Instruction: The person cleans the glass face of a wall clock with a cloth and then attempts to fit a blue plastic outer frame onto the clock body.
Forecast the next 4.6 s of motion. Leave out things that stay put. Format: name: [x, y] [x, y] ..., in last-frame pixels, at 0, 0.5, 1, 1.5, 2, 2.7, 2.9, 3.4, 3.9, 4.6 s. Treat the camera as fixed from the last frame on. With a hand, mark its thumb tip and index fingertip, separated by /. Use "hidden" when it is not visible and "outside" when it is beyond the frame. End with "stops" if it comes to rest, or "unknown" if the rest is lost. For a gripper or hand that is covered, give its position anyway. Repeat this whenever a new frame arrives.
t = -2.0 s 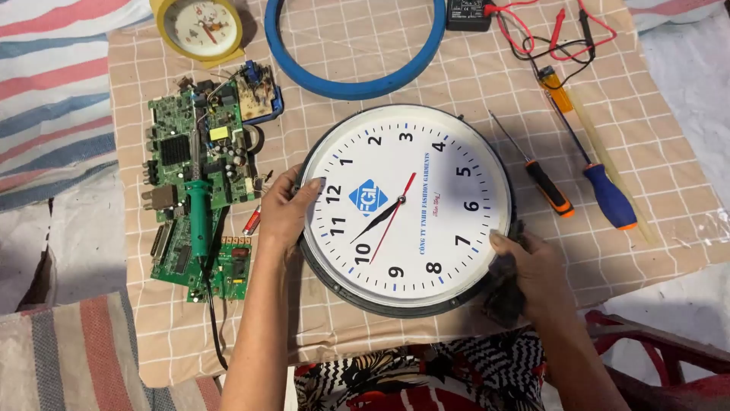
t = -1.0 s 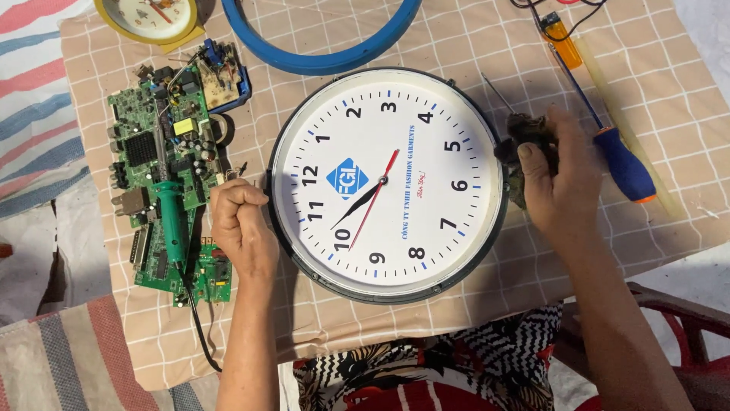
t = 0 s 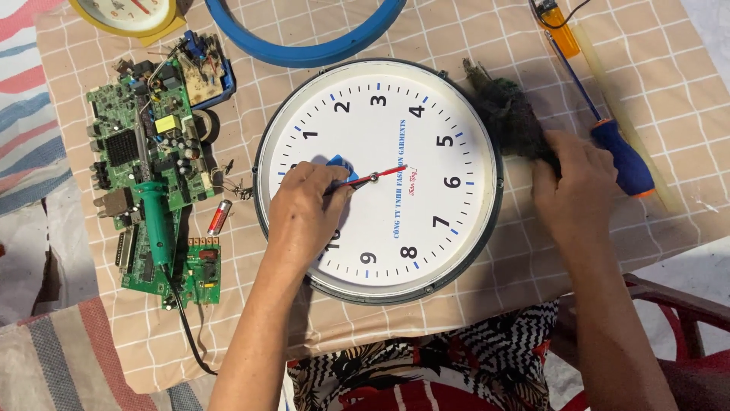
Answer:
white-faced wall clock: [378, 180] [378, 180] [376, 180] [375, 183] [325, 136] [315, 116] [311, 121] [301, 123] [309, 130] [321, 115]
dark green-yellow cloth: [505, 114] [505, 114] [505, 114] [505, 114] [505, 104] [442, 135] [436, 153] [456, 118] [357, 234] [510, 20]
black and orange screwdriver: [549, 139] [566, 133] [636, 131] [541, 113] [549, 121] [559, 133] stops
left hand: [346, 191]/[345, 174] [284, 189]/[269, 177] [272, 194]/[248, 179] [296, 198]/[272, 180] [231, 169]/[186, 135] [210, 174]/[130, 124] [207, 178]/[121, 129] [204, 179]/[125, 129] [206, 195]/[132, 148] [215, 192]/[144, 142]
right hand: [542, 166]/[547, 136] [571, 162]/[576, 126] [652, 142]/[674, 133] [538, 130]/[547, 112] [518, 96]/[516, 74] [460, 167]/[449, 156] [444, 189]/[438, 190] [439, 155]/[437, 140] [328, 276]/[320, 263] [506, 50]/[510, 74]

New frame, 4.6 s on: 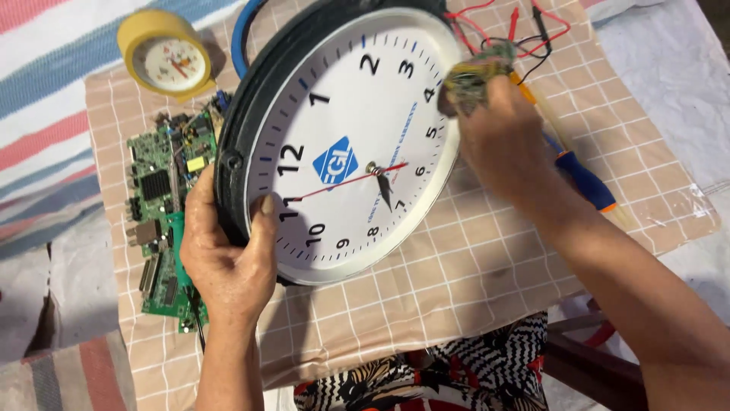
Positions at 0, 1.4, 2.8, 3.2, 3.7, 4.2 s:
white-faced wall clock: [340, 146] [323, 159] [338, 132] [337, 141] [336, 139] [346, 136]
dark green-yellow cloth: [476, 80] [414, 31] [280, 185] [395, 231] [360, 243] [416, 217]
left hand: [260, 203]/[213, 164] [248, 204]/[206, 175] [202, 224]/[217, 159] [249, 195]/[207, 167] [251, 194]/[210, 165] [263, 199]/[222, 175]
right hand: [475, 100]/[480, 118] [378, 69]/[361, 51] [260, 237]/[244, 198] [398, 250]/[379, 244] [351, 278]/[338, 260] [407, 243]/[400, 234]

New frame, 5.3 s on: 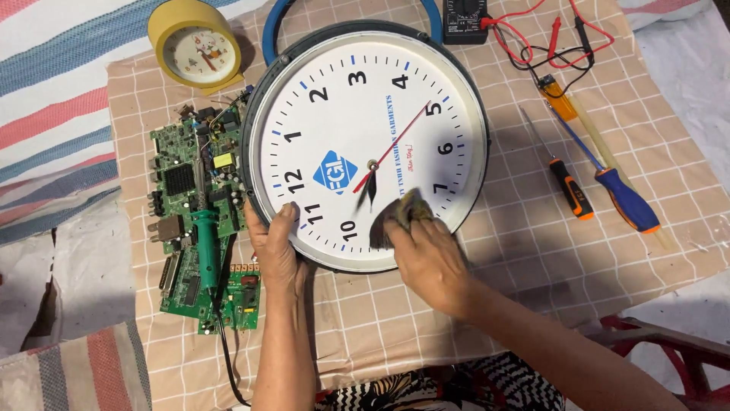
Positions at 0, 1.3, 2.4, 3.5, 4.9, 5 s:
white-faced wall clock: [366, 148] [371, 158] [388, 175] [392, 169] [393, 177] [393, 176]
dark green-yellow cloth: [401, 217] [404, 200] [398, 81] [385, 258] [447, 183] [451, 181]
left hand: [288, 206]/[263, 190] [297, 207]/[276, 191] [317, 211]/[292, 190] [280, 214]/[290, 190] [303, 204]/[291, 187] [303, 202]/[291, 186]
right hand: [397, 245]/[385, 226] [415, 228]/[394, 217] [410, 97]/[398, 97] [390, 288]/[390, 289] [433, 217]/[423, 183] [434, 214]/[427, 179]

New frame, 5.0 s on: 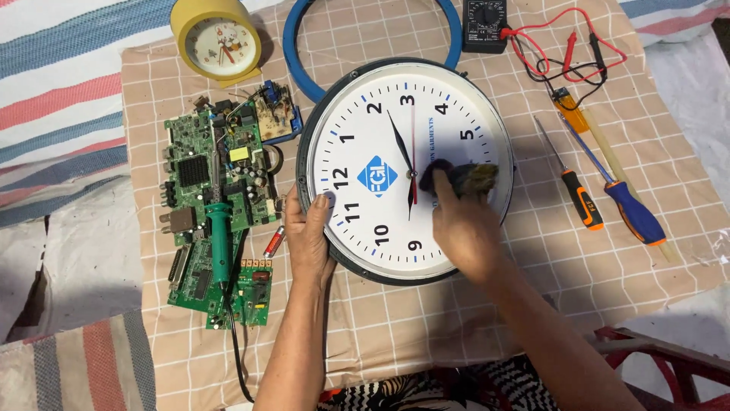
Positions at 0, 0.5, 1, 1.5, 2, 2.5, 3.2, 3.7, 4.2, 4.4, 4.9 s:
white-faced wall clock: [405, 171] [404, 172] [407, 171] [409, 169] [412, 175] [408, 177] [408, 183] [408, 178] [408, 181] [412, 187] [434, 196]
dark green-yellow cloth: [461, 179] [416, 232] [389, 241] [384, 189] [436, 247] [445, 98] [425, 180] [363, 147] [464, 235] [534, 195] [550, 203]
left hand: [316, 194]/[303, 178] [316, 195]/[304, 180] [316, 196]/[308, 183] [318, 192]/[311, 178] [317, 197]/[309, 183] [315, 197]/[305, 183] [311, 197]/[305, 184] [299, 202]/[302, 186] [321, 195]/[309, 184] [321, 198]/[312, 187] [346, 192]/[334, 177]
right hand: [444, 211]/[437, 176] [408, 249]/[394, 214] [380, 268]/[372, 257] [368, 218]/[355, 194] [433, 272]/[426, 277] [437, 133]/[424, 113] [409, 170]/[413, 174] [327, 177]/[323, 172] [444, 267]/[446, 268] [513, 220]/[509, 203] [544, 197]/[546, 191]

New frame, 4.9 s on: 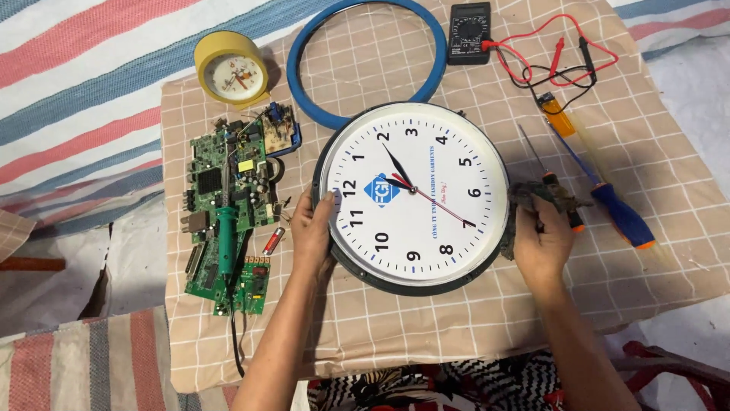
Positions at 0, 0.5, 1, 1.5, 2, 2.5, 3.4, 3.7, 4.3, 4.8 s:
dark green-yellow cloth: [532, 205] [540, 193] [541, 190] [542, 185] [557, 193] [554, 99] [540, 134] [543, 68] [316, 66] outside
blue plastic ring frame: [367, 60] [367, 60] [367, 60] [357, 38] outside [451, 20] [372, 120] [361, 147] [357, 141] [374, 129]
left hand: [331, 193]/[324, 181] [337, 192]/[316, 178] [346, 132]/[349, 103] [348, 112]/[351, 95] [409, 135]/[408, 118] [467, 194]/[466, 169] [267, 178]/[228, 144] [231, 176]/[190, 126] [274, 112]/[251, 103] [255, 110]/[228, 107]
right hand: [525, 199]/[528, 193] [527, 192]/[531, 186] [525, 195]/[531, 184] [527, 198]/[529, 190] [563, 190]/[573, 183] [522, 100]/[535, 81] [555, 121]/[559, 100] [539, 52]/outside [303, 125]/[326, 67] outside/[456, 6]

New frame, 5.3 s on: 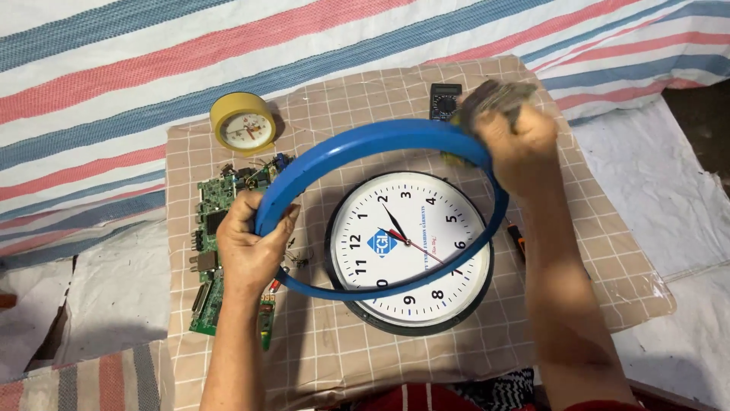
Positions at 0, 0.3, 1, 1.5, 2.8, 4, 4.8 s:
dark green-yellow cloth: [490, 108] [498, 119] [549, 138] [644, 148] [478, 220] [420, 236] [359, 252]
blue plastic ring frame: [382, 209] [348, 167] [385, 154] [386, 179] [460, 103] [486, 152] [471, 124]
left hand: [299, 207]/[280, 207] [255, 196]/[237, 202] [281, 185]/[264, 198] [286, 202]/[265, 206] [359, 174]/[363, 189] [320, 216]/[355, 185] [277, 211]/[323, 203]
right hand: [478, 115]/[489, 150] [469, 126]/[470, 141] [573, 117]/[520, 113] [722, 130]/[696, 108] [552, 198]/[500, 185] [442, 190]/[446, 185] [385, 260]/[359, 250]

